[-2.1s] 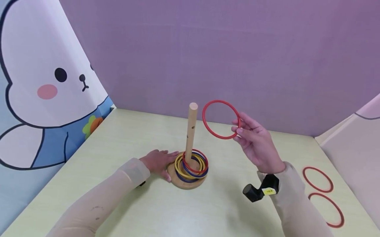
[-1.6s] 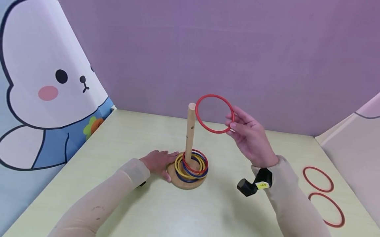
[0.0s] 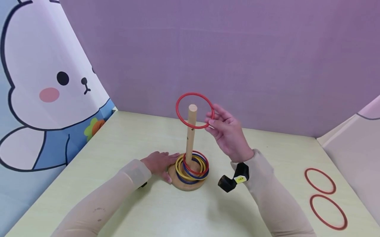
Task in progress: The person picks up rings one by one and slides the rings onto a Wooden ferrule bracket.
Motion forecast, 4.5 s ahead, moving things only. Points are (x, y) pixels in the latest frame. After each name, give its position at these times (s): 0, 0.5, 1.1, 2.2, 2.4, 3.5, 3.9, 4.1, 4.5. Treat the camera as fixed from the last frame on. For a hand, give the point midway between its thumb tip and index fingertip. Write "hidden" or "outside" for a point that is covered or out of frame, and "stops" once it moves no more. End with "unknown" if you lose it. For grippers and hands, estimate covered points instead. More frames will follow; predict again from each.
red plastic ring: (195, 111) (193, 115) (192, 120) (191, 131) (192, 134) (190, 154) (190, 159) stops
right hand: (210, 111) (208, 114) (207, 118) (204, 129) (204, 133) (200, 153) (199, 157) stops

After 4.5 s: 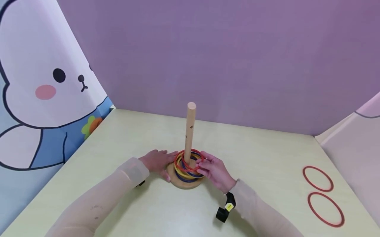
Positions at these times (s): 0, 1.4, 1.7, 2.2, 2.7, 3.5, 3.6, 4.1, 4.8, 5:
red plastic ring: (326, 209) (326, 209) (326, 209) (326, 209) (326, 208) (328, 211) (327, 210) (316, 207) (296, 197) (287, 191)
right hand: (200, 158) (218, 168) (246, 170) (293, 182) (316, 193) (318, 196) (318, 197) (315, 197) (299, 189) (292, 186)

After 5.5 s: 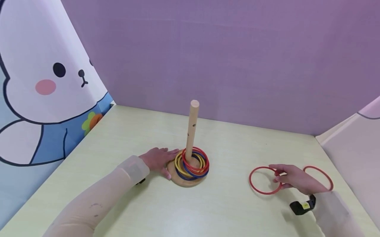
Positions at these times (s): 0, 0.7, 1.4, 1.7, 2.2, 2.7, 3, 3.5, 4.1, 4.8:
red plastic ring: (265, 180) (242, 158) (231, 136) (225, 126) (222, 112) (210, 106) (199, 107) (195, 110) (194, 114) (192, 121)
right hand: (271, 174) (253, 152) (242, 131) (238, 121) (235, 109) (224, 103) (214, 103) (211, 107) (209, 111) (206, 117)

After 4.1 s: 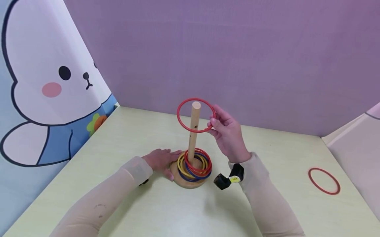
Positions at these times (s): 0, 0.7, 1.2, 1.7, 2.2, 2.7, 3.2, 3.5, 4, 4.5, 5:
red plastic ring: (196, 115) (194, 122) (193, 132) (191, 141) (192, 146) (196, 153) (198, 159) stops
right hand: (211, 112) (208, 118) (205, 127) (202, 137) (203, 142) (207, 148) (206, 154) (205, 156) (206, 157) (229, 161) (277, 168)

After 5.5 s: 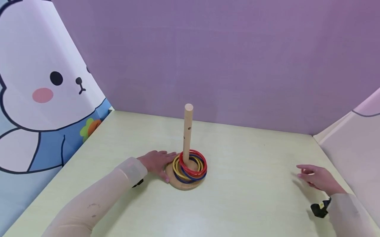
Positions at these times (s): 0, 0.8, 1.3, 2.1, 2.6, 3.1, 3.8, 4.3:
red plastic ring: (316, 178) (316, 177) (304, 179) hidden hidden hidden (279, 175) (269, 158)
right hand: (297, 172) (305, 180) (293, 181) unknown

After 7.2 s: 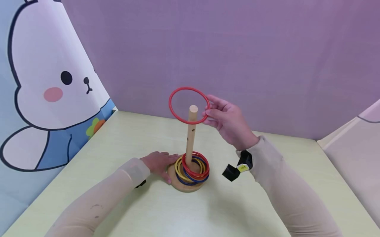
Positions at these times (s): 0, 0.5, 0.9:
red plastic ring: (189, 105) (191, 112) (190, 119)
right hand: (205, 102) (207, 109) (205, 115)

